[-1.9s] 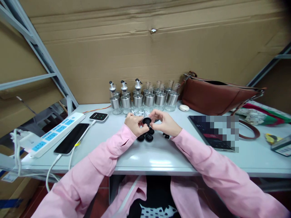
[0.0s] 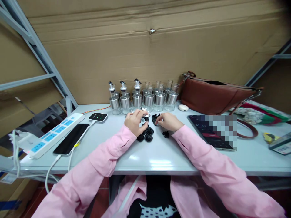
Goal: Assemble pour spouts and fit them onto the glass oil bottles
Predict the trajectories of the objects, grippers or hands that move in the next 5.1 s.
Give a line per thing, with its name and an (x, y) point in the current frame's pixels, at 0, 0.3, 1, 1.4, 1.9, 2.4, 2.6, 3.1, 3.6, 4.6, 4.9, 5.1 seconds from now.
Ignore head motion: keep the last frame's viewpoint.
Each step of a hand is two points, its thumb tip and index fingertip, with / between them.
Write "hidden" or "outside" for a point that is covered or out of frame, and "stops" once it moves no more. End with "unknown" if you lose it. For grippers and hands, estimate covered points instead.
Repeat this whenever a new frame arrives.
silver pour spout with black collar: (146, 114) (146, 115) (149, 118) (149, 119) (149, 119) (149, 119) (149, 119) (148, 117) (147, 118) (150, 119) stops
small black spout lever: hidden (155, 122) (151, 110) (149, 111) (149, 112) (148, 112) (148, 112) (146, 110) (147, 113) (148, 112) (148, 115) (148, 117)
left hand: (146, 122)/(147, 116) (147, 123)/(148, 117) (148, 124)/(151, 118) (149, 124)/(151, 116) (148, 125)/(150, 117) (149, 124)/(150, 116) (149, 124)/(149, 116) (153, 124)/(148, 115) (151, 125)/(147, 117) (153, 126)/(148, 117) (148, 118)/(148, 115) (148, 119)/(148, 116)
right hand: (158, 122)/(155, 124) (158, 124)/(158, 125) (152, 112)/(156, 113) (151, 113)/(155, 114) (149, 115)/(154, 116) (149, 115)/(154, 115) (149, 114)/(153, 115) (146, 121)/(149, 112) (148, 120)/(153, 117) (150, 114)/(148, 110) (150, 113)/(149, 113) (149, 116)/(148, 113)

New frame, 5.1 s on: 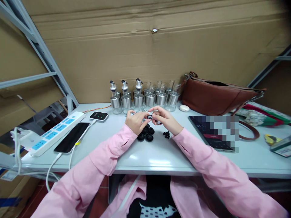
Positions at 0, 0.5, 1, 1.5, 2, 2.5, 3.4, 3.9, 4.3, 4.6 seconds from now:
silver pour spout with black collar: (151, 117) (151, 119) (153, 122) (154, 123) (149, 120) (150, 120) (152, 118) (152, 117) (150, 120) (150, 121)
left hand: (149, 119)/(149, 116) (150, 120)/(147, 120) (152, 126)/(147, 126) (152, 122)/(150, 125) (148, 118)/(144, 123) (150, 119)/(145, 122) (147, 117)/(147, 117) (145, 114)/(143, 122) (145, 116)/(145, 124) (145, 119)/(147, 122)
right hand: (151, 116)/(150, 113) (149, 122)/(148, 113) (148, 128)/(147, 120) (149, 127)/(147, 115) (142, 126)/(142, 109) (144, 124)/(144, 109) (148, 119)/(147, 111) (144, 119)/(149, 118) (143, 123)/(147, 117) (146, 122)/(147, 116)

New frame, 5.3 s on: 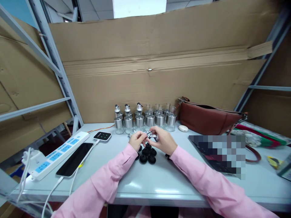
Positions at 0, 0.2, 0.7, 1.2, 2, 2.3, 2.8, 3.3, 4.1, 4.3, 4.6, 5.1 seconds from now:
silver pour spout with black collar: (152, 138) (152, 138) (153, 139) (153, 140) (155, 137) (156, 134) (157, 134) (153, 135) stops
small black spout lever: (150, 134) (150, 133) (151, 134) (151, 136) (152, 137) (153, 133) (155, 133) hidden hidden hidden hidden hidden
left hand: (149, 133)/(146, 138) (150, 135)/(146, 140) (151, 135)/(148, 142) (153, 137)/(148, 140) (144, 138)/(145, 138) (149, 149)/(144, 148) (147, 141)/(147, 143) (144, 134)/(147, 135) (147, 136)/(150, 135) (148, 137)/(150, 134) (149, 138)/(150, 135) (149, 136)/(148, 137)
right hand: (147, 139)/(149, 133) (147, 139)/(148, 127) (148, 139)/(149, 127) (149, 141)/(147, 129) (154, 138)/(152, 138) (153, 134)/(154, 131) (151, 133)/(151, 136) (148, 134)/(149, 138) (147, 138)/(148, 140) (148, 136)/(148, 139) (148, 136)/(149, 140) (146, 143)/(150, 132)

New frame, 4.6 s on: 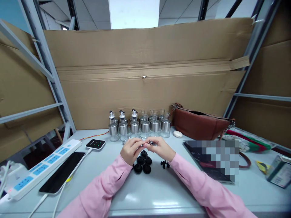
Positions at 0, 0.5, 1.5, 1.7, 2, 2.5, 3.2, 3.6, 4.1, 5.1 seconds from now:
silver pour spout with black collar: (150, 144) (148, 144) (147, 149) (149, 149) stops
left hand: (143, 146)/(145, 143) (143, 144)/(143, 145) (147, 147)/(144, 147) (148, 147)/(143, 146) (147, 147)/(144, 145) (145, 147)/(145, 143) (147, 148)/(144, 147) (148, 148)/(146, 146) (149, 150)/(147, 148) (147, 151)/(148, 142)
right hand: (143, 144)/(143, 148) (140, 152)/(145, 139) (142, 143)/(146, 142) (142, 141)/(147, 142) (143, 140)/(147, 144) (144, 140)/(147, 146) (143, 141)/(146, 147) (143, 141)/(145, 146) (144, 143)/(147, 145) (145, 139)/(145, 148)

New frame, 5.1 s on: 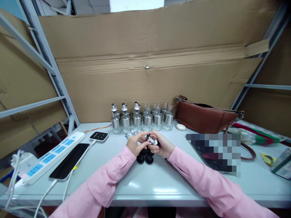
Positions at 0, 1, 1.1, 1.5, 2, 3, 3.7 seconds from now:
left hand: (149, 143)/(150, 134) (150, 142)/(145, 141) (149, 140)/(146, 141) (148, 139)/(146, 140) (146, 137)/(148, 137) (148, 138)/(147, 139) (150, 139)/(145, 139)

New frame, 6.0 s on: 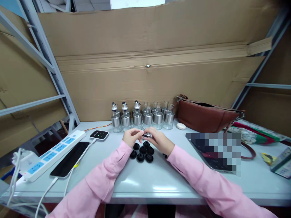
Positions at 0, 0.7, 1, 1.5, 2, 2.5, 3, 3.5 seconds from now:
silver pour spout with black collar: (148, 135) (151, 136) (151, 136) (152, 137) stops
small black spout lever: hidden hidden (146, 132) (149, 133) (152, 133) (153, 134) (154, 134) hidden
right hand: (145, 138)/(143, 135) (149, 129)/(150, 135) (144, 139)/(146, 132) (145, 141)/(147, 129) (145, 141)/(147, 130) (147, 142)/(150, 131) (148, 143)/(151, 133) (147, 143)/(152, 135)

